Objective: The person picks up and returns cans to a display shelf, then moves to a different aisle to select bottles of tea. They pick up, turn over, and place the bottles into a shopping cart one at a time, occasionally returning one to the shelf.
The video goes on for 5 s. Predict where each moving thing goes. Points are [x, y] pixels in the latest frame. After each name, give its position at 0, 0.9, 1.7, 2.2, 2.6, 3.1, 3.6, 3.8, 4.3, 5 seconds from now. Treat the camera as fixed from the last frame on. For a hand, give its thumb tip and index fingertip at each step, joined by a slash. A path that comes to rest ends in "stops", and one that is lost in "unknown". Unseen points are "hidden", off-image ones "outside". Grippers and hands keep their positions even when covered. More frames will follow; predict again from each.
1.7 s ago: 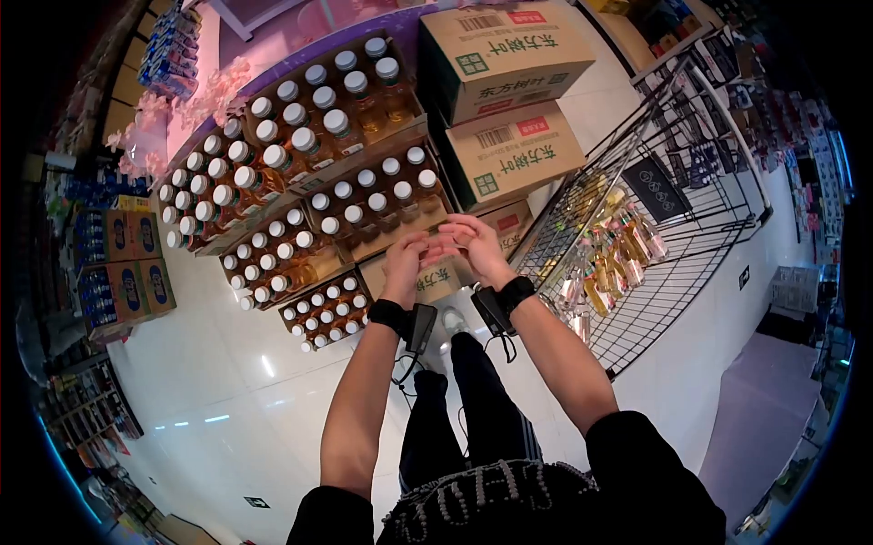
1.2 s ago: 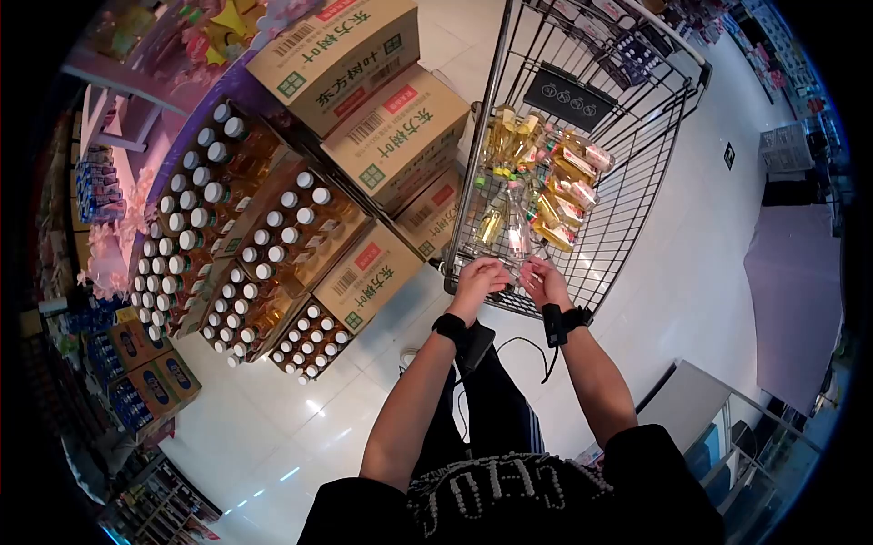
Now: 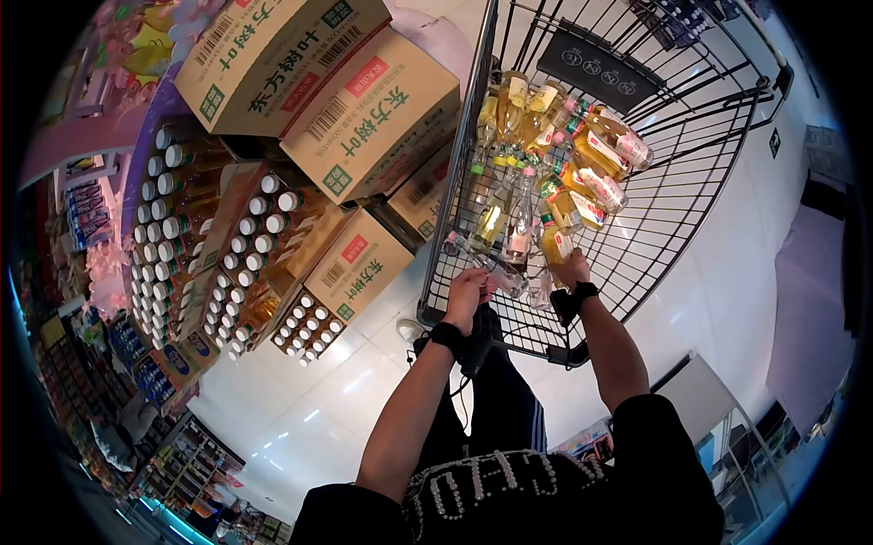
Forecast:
amber tea bottle with white cap: [555, 243] [466, 343] [285, 433] [264, 449] [260, 431] [240, 428] [239, 386] [238, 361] [286, 323] [266, 290]
left hand: [480, 273]/[486, 269] [417, 355]/[430, 334] [241, 430]/[262, 426] [215, 451]/[241, 450] unknown
right hand: [551, 263]/[570, 252] [448, 368]/[464, 341] [323, 452]/[312, 439] [305, 464]/[293, 448] [293, 457]/[282, 441] [274, 443]/[265, 429] [263, 398]/[265, 390] [263, 364]/[265, 359] [294, 340]/[294, 317] [274, 295]/[256, 280]

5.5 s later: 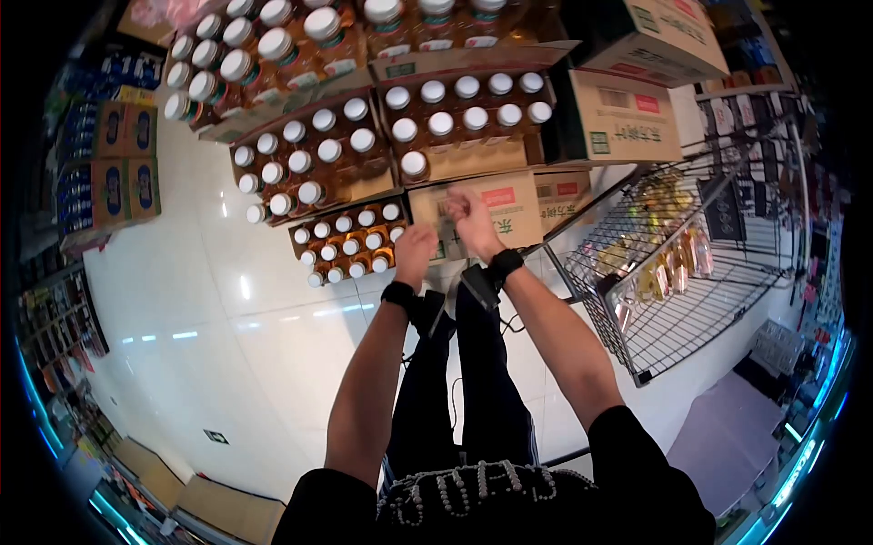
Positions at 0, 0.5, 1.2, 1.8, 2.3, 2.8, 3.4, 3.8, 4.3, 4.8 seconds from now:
amber tea bottle with white cap: hidden [704, 313] [678, 273] [668, 268] [681, 283] [685, 323] [722, 347] [728, 362] [729, 364] [721, 342]
left hand: [432, 232]/[433, 225] [627, 325]/[629, 320] [656, 282]/[653, 282] [647, 270]/[645, 271] [651, 282]/[650, 281] [689, 304]/[680, 301] [762, 324]/[753, 328] [775, 329]/[757, 336] [780, 330]/[762, 341] [764, 289]/[751, 310]
right hand: [458, 209]/[452, 189] [658, 342]/[658, 336] [663, 281]/[671, 269] [658, 279]/[663, 268] [666, 290]/[671, 279] [672, 330]/[674, 312] [695, 374]/[686, 344] [698, 388]/[698, 361] [697, 382]/[698, 354] [691, 358]/[683, 333]

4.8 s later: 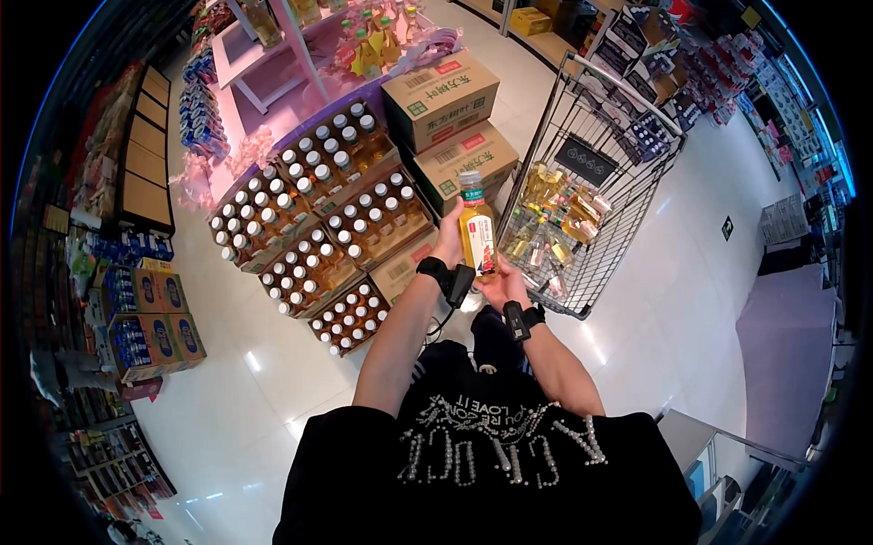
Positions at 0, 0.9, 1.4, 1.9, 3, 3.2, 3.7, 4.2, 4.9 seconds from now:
amber tea bottle with white cap: [477, 229] [367, 129] [363, 147] stops
amber tea bottle with white cap: [578, 228] [578, 228] [578, 228] [578, 228] [578, 228] [578, 228] [571, 229] [571, 235] [561, 217]
left hand: [457, 192]/[483, 203] [356, 137]/[354, 133] [358, 159]/[351, 153] [373, 166]/[369, 161] [539, 227]/[542, 229] [536, 226]/[539, 227] [533, 229]/[535, 231] [527, 231]/[530, 232] [524, 235]/[528, 234]
right hand: [498, 252]/[485, 244] [365, 152]/[362, 131] [361, 158]/[358, 137] [377, 160]/[369, 143] [559, 227]/[560, 220] [550, 215]/[555, 206] [554, 224]/[553, 221] [554, 225]/[553, 219] [560, 213]/[563, 202]

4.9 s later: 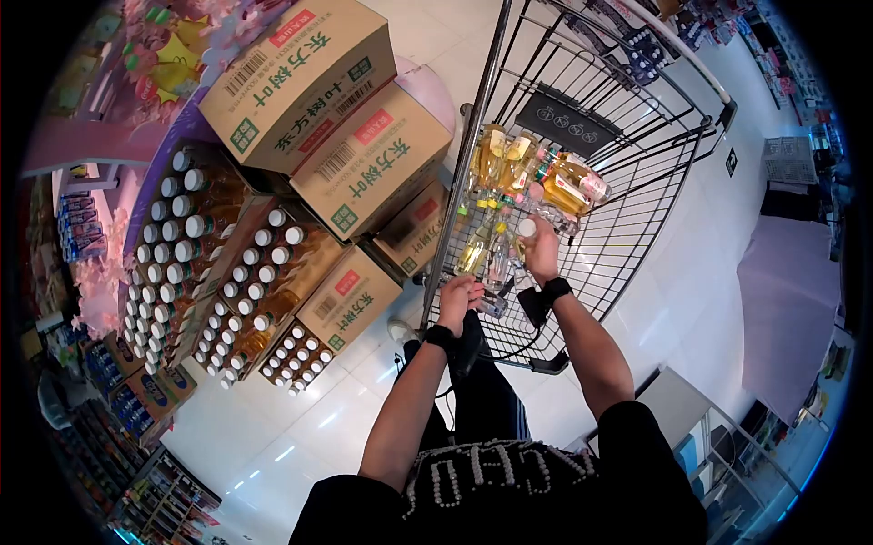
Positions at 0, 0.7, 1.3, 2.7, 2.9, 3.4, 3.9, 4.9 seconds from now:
amber tea bottle with white cap: [528, 238] [426, 389] [361, 449] [225, 257] [188, 202] [215, 207] [217, 188] [217, 188]
left hand: [468, 282]/[475, 276] [397, 380]/[413, 364] [342, 422]/[385, 420] [227, 283]/[238, 264] [205, 236]/[206, 226] [226, 235]/[219, 220] [284, 261]/[289, 249] [484, 242]/[490, 239]
right hand: [525, 235]/[531, 216] [454, 371]/[460, 350] [355, 460]/[338, 431] [209, 281]/[206, 238] [183, 232]/[172, 197] [220, 220]/[201, 196] [298, 229]/[289, 213] [563, 202]/[570, 200]

